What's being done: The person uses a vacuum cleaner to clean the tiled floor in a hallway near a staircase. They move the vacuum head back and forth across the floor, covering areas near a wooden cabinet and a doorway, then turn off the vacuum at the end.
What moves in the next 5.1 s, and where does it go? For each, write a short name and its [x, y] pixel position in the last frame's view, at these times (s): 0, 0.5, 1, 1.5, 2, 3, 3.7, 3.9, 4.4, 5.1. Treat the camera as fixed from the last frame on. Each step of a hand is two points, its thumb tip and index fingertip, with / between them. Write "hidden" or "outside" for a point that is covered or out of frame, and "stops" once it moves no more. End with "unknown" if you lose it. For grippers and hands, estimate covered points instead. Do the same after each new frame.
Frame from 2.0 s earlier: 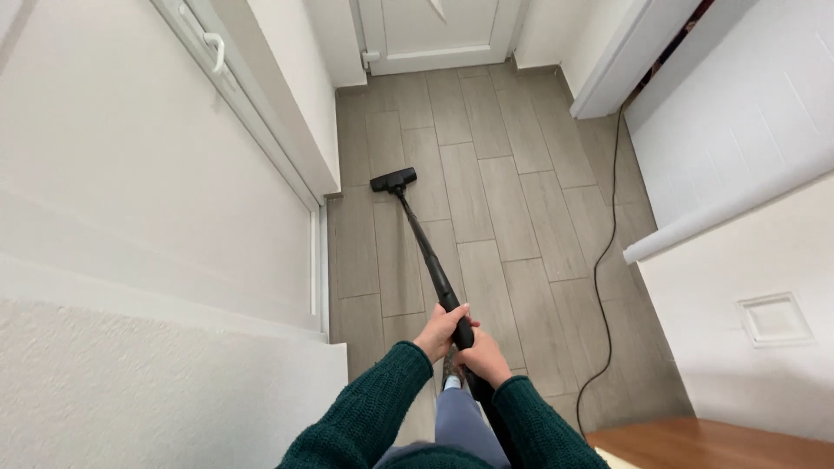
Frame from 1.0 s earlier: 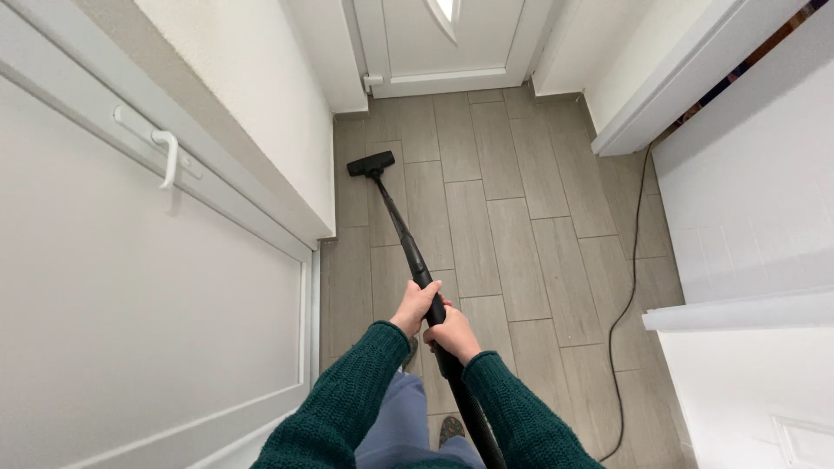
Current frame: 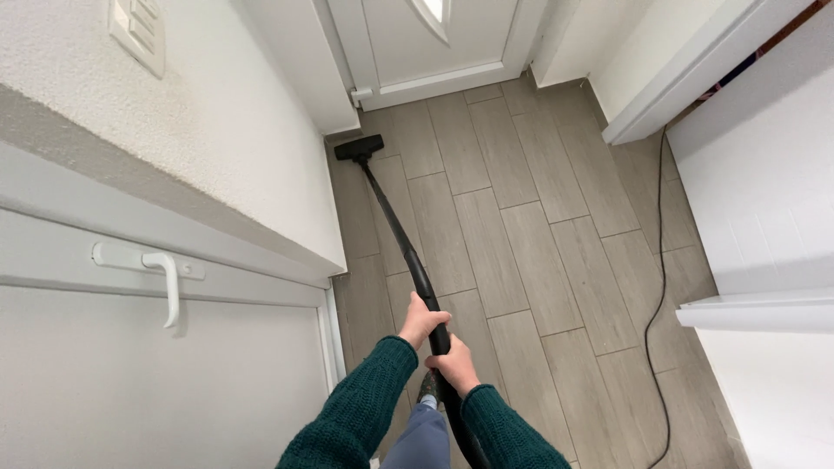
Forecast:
black vacuum wand with floor head: [408, 250] [474, 344] outside outside [527, 312] [498, 182] [601, 355] [626, 424] outside [658, 287]
left hand: [447, 317]/[430, 302] [527, 419]/[499, 391] outside outside [566, 388]/[544, 367] [526, 251]/[507, 240] [644, 436]/[615, 410] outside outside [680, 362]/[658, 341]
right hand: [429, 364]/[437, 352] outside/[509, 460] outside outside [549, 447]/[549, 424] [516, 290]/[518, 276] outside/[618, 468] outside outside [655, 409]/[655, 381]

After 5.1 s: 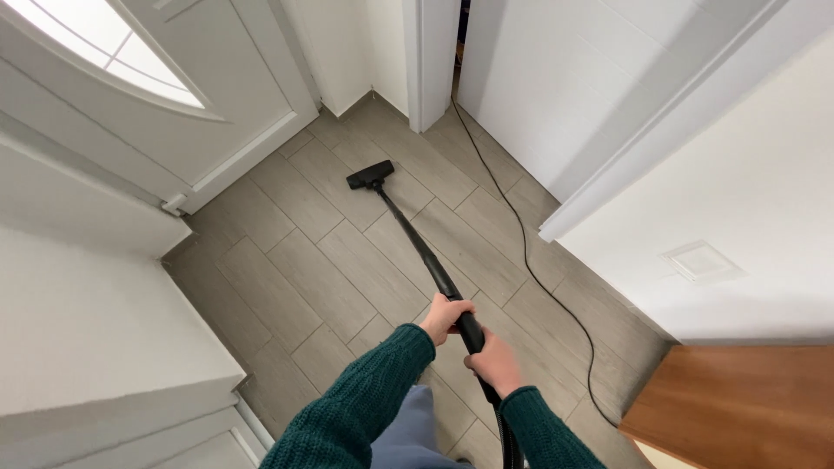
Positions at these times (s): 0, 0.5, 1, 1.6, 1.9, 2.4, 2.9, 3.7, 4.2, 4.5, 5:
black vacuum wand with floor head: [430, 259] [392, 171] [402, 174] [450, 242] [480, 297] [540, 451] outside outside outside outside outside
left hand: [474, 310]/[458, 301] [430, 217]/[419, 215] [431, 213]/[413, 213] [474, 291]/[450, 276] [507, 352]/[475, 322] outside outside outside outside outside outside
right hand: [470, 363]/[470, 335] [426, 250]/[432, 234] [444, 251]/[445, 235] [476, 344]/[480, 323] [500, 417]/[512, 386] outside outside outside outside outside outside

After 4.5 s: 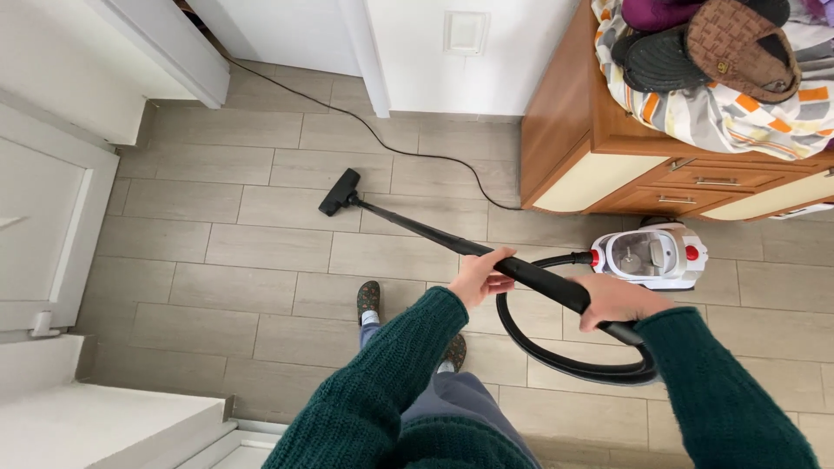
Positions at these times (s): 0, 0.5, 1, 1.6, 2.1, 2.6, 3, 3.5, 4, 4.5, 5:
black vacuum wand with floor head: [469, 248] [573, 306] [657, 344] [576, 277] [550, 255] [507, 231] [491, 240] [473, 309] [450, 356] [451, 275] [452, 230]
left hand: [516, 252]/[502, 259] [673, 333]/[666, 337] [784, 409]/[776, 414] [620, 327]/[595, 315] [564, 290]/[557, 284] [518, 272]/[509, 259] [503, 279]/[496, 270] [484, 351]/[475, 346] [470, 400]/[462, 402] [469, 303]/[459, 295] [463, 252]/[453, 239]
right hand: [585, 332]/[568, 307] [789, 466]/[747, 413] outside [576, 410]/[592, 404] [510, 350]/[523, 346] [456, 337]/[471, 336] [437, 337]/[452, 339] [407, 430]/[428, 418] outside [408, 396]/[431, 377] [415, 340]/[427, 325]

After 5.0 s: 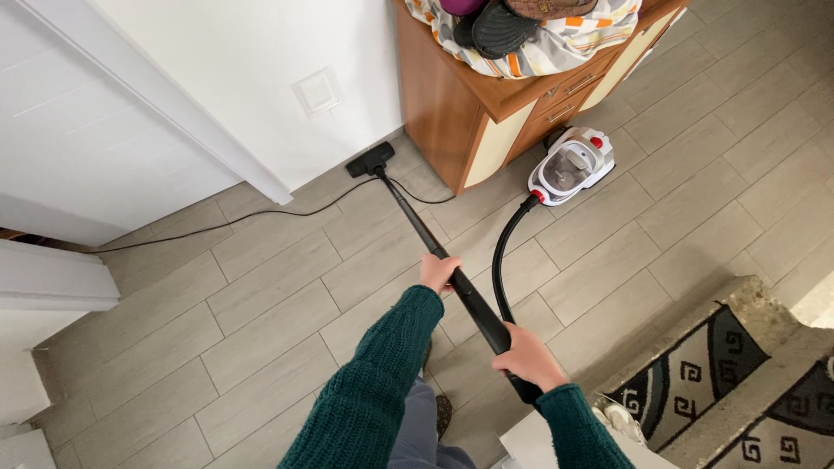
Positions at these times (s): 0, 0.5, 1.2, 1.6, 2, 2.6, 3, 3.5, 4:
black vacuum wand with floor head: [443, 257] [460, 310] [410, 289] [391, 288] [396, 339] [351, 327] [330, 330] [298, 367] [209, 330]
left hand: [460, 266]/[440, 262] [489, 330]/[477, 318] [430, 298]/[424, 296] [413, 301]/[409, 290] [424, 347]/[420, 332] [369, 325]/[369, 311] [355, 338]/[356, 321] [331, 374]/[328, 356] [241, 332]/[237, 314]
right hand: [498, 368]/[492, 347] [564, 466]/[549, 425] [491, 407]/[479, 368] [450, 422]/[444, 386] outside/[487, 441] [405, 454]/[402, 423] [385, 468]/[391, 424] outside/[385, 457] [230, 459]/[245, 427]

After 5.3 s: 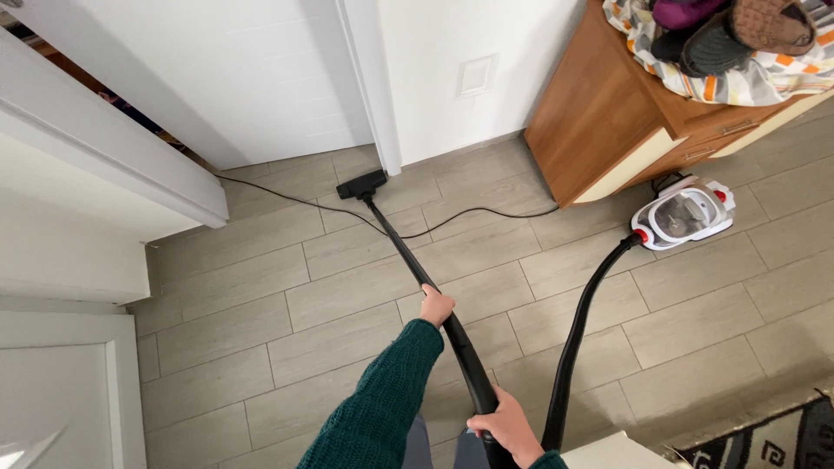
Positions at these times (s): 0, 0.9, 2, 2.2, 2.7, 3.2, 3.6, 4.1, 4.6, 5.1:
black vacuum wand with floor head: [429, 287] [581, 311] [547, 293] [519, 302] [464, 342] [425, 425] [402, 383] [464, 387] [599, 389] [644, 351]
white and red vacuum canister: [683, 215] [683, 215] [737, 211] [725, 229] [660, 264] [586, 310] [527, 323] [523, 332] [554, 311] [554, 311]
left hand: [427, 318]/[434, 303] [592, 331]/[565, 312] [551, 315]/[535, 282] [513, 320]/[509, 295] [460, 362]/[456, 341] outside/[410, 439] [385, 445]/[392, 382] [452, 441]/[460, 386] [585, 447]/[575, 385] [644, 404]/[624, 349]
right hand: [467, 418]/[472, 399] [617, 468]/[625, 457] [497, 403]/[511, 395] [454, 409]/[467, 407] outside/[396, 467] outside outside outside [482, 458]/[497, 459] [545, 410]/[557, 412]

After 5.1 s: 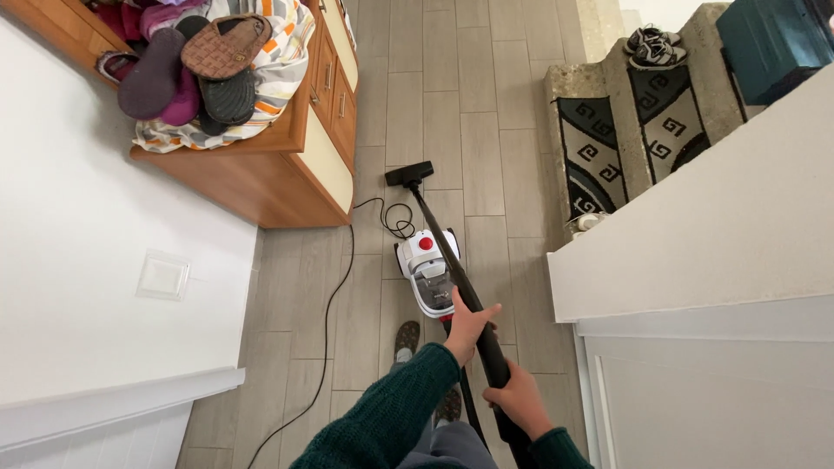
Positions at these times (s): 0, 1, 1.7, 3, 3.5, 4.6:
black vacuum wand with floor head: [459, 276] [390, 116] [394, 153] [480, 235] [472, 249] [477, 223]
left hand: [497, 304]/[455, 286] [410, 128]/[389, 126] [415, 168]/[393, 160] [512, 239]/[470, 235] [520, 264]/[470, 257] [520, 238]/[470, 231]
right hand: [482, 394]/[489, 373] [395, 198]/[408, 177] [411, 246]/[421, 225] [550, 335]/[539, 301] [531, 361]/[534, 333] [517, 331]/[528, 307]

